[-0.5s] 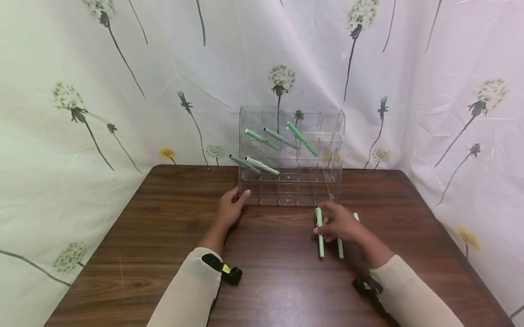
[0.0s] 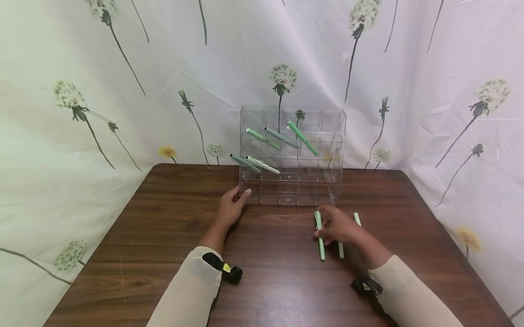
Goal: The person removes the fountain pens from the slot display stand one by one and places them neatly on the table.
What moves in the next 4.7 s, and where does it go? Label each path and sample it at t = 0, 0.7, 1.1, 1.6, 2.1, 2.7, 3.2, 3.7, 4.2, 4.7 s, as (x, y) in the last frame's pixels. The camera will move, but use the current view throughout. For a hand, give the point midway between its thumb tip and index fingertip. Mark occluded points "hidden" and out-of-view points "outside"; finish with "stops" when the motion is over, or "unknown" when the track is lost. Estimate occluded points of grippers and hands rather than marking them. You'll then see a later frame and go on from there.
right hand: (304, 222) (305, 225) (304, 225) (307, 219) (304, 206) (287, 181) (271, 165) (257, 161) (252, 162) (249, 164)

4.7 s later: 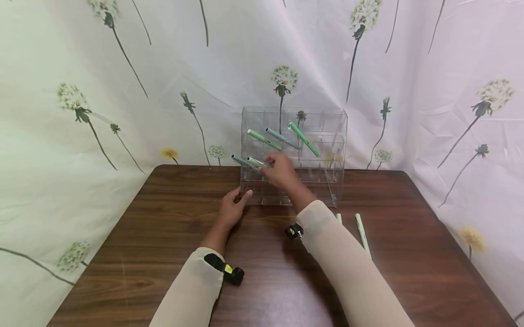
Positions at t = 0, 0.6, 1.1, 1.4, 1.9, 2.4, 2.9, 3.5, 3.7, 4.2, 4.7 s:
pale mint-white fountain pen: (264, 165) (264, 166) (265, 163) (265, 160) (266, 152) (265, 155) (269, 180) (273, 198) (276, 205) (286, 217) (295, 225)
right hand: (250, 165) (249, 165) (250, 162) (251, 158) (252, 151) (251, 154) (255, 158) (257, 181) (259, 187) (268, 202) (280, 208)

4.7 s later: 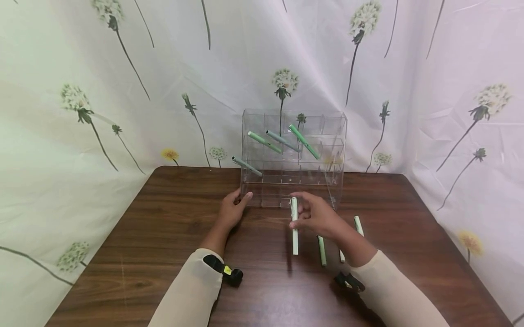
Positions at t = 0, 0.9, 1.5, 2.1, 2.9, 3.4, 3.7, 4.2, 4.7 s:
pale mint-white fountain pen: (295, 226) (304, 235) (306, 236) (305, 239) (305, 241) (304, 242) (304, 242) (303, 243) (300, 250)
right hand: (280, 210) (289, 220) (292, 222) (294, 224) (293, 226) (292, 228) (291, 229) (289, 229) (289, 222)

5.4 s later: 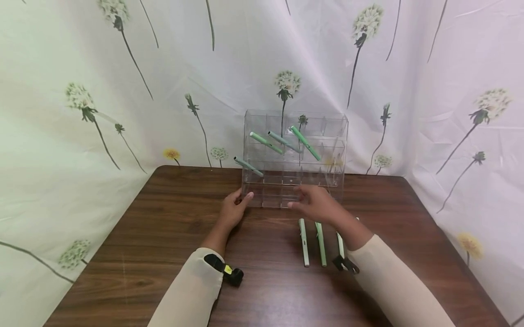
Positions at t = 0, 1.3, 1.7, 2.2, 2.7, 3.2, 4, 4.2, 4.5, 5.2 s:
gray-teal fountain pen: (249, 167) (249, 167) (249, 167) (249, 167) (248, 167) (248, 166) (247, 154) (248, 154) (249, 162) (258, 192)
right hand: (280, 197) (245, 164) (239, 164) (237, 165) (235, 167) (235, 167) (233, 154) (233, 156) (235, 166) (243, 173)

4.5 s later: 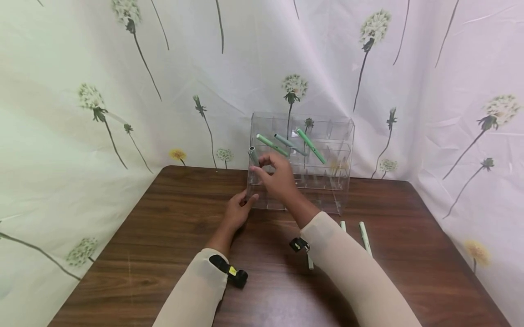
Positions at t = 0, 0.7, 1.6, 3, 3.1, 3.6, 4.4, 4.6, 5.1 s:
gray-teal fountain pen: (255, 163) (263, 193) (286, 224) (294, 237) (294, 237) (293, 237) (293, 239) stops
right hand: (242, 167) (250, 174) (271, 208) (280, 220) (280, 221) (279, 220) (279, 222) stops

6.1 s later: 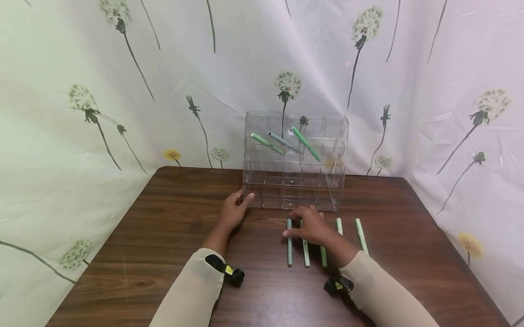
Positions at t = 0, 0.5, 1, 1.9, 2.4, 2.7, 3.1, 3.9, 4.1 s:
right hand: (275, 225) (279, 217) (282, 203) (298, 156) (300, 141) (299, 139) (297, 139) (290, 140) (290, 140)

